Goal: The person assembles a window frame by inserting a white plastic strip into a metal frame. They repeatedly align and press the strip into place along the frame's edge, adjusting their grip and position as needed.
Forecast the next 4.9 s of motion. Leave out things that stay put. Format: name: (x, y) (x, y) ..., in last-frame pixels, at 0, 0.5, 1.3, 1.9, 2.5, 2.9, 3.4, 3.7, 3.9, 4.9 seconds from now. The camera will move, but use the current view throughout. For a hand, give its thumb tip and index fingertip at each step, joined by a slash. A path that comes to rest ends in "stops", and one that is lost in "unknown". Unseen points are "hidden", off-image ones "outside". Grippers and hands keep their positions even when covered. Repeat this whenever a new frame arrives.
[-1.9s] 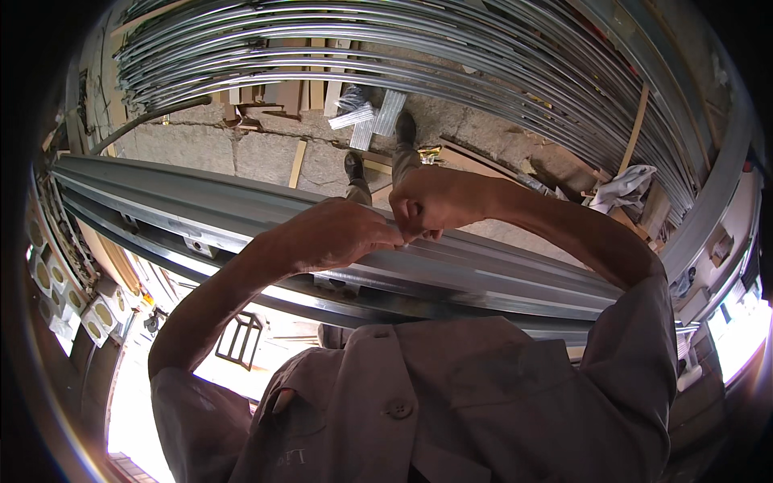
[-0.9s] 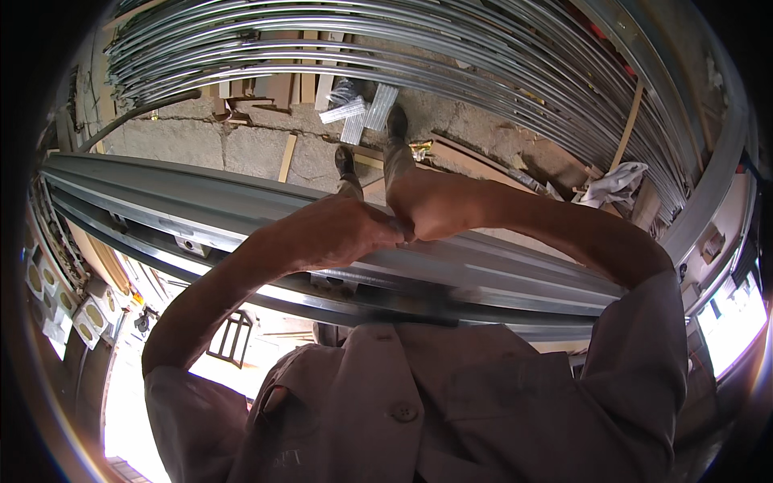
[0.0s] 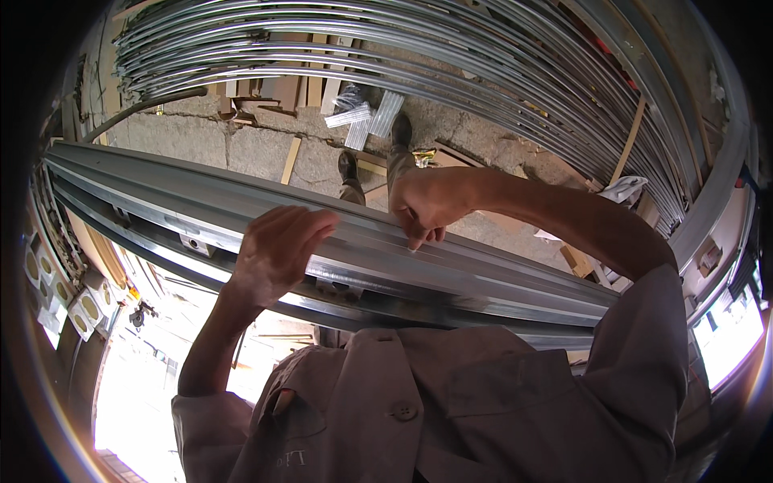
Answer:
small pale plug: hidden hidden hidden hidden hidden hidden (350, 167) (317, 190) (361, 106) hidden
left hand: (327, 231)/(330, 220) (295, 219)/(297, 208) (300, 220)/(300, 211) (304, 222)/(302, 210) (304, 224)/(304, 211) (306, 217)/(303, 209) (352, 174)/(357, 166) (307, 190)/(311, 180) (280, 173)/(288, 177) (212, 206)/(210, 200)
right hand: (411, 246)/(421, 237) (418, 254)/(416, 241) (423, 247)/(419, 245) (425, 249)/(425, 244) (435, 260)/(421, 257) (434, 253)/(414, 244) (357, 204)/(357, 183) (329, 207)/(334, 197) (376, 144)/(375, 138) unknown

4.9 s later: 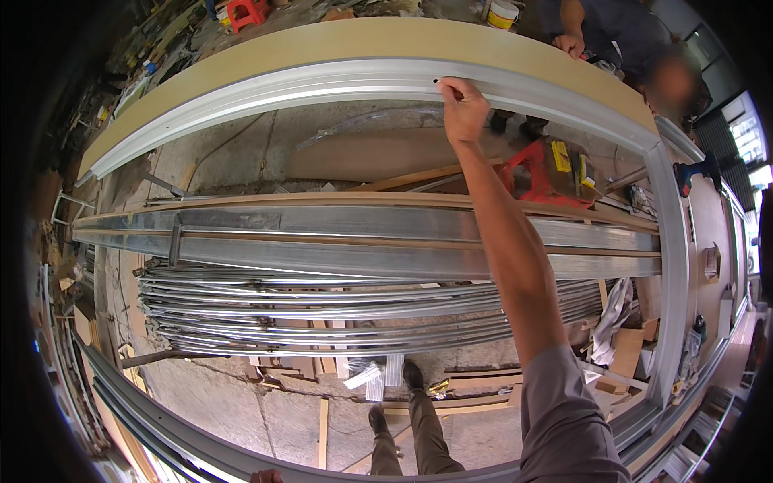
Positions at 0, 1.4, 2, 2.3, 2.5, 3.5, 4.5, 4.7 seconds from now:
left hand: (277, 476)/(274, 471) (276, 482)/(275, 476) (287, 477)/(287, 477) (293, 477)/(291, 477) (292, 478)/(291, 480) (282, 479)/(283, 474) (293, 478)/(286, 475) (289, 476)/(286, 473)
right hand: (440, 84)/(443, 81) (438, 85)/(438, 85) (453, 81)/(454, 80) (449, 85)/(455, 85) (447, 84)/(448, 86) (442, 83)/(440, 81) (453, 85)/(445, 76) (465, 81)/(459, 71)

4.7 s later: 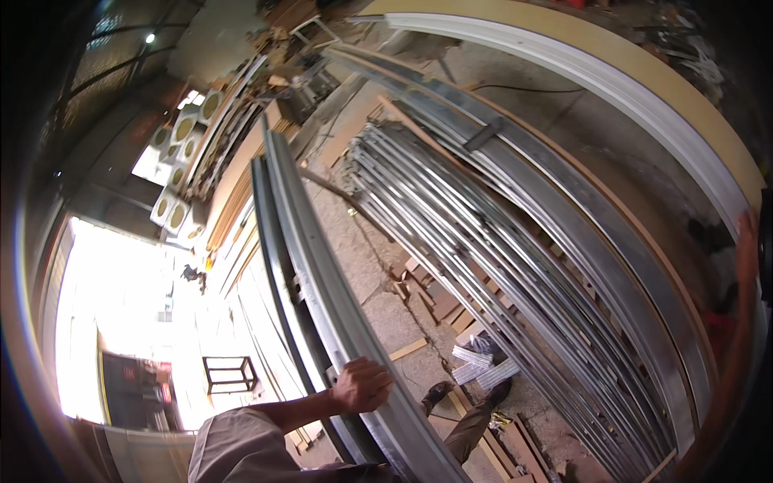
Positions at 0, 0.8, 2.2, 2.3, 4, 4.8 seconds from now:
left hand: (388, 385)/(389, 381) (396, 389)/(394, 386) (393, 388)/(389, 390) (394, 388)/(390, 390) (393, 393)/(394, 386) (411, 393)/(409, 380)

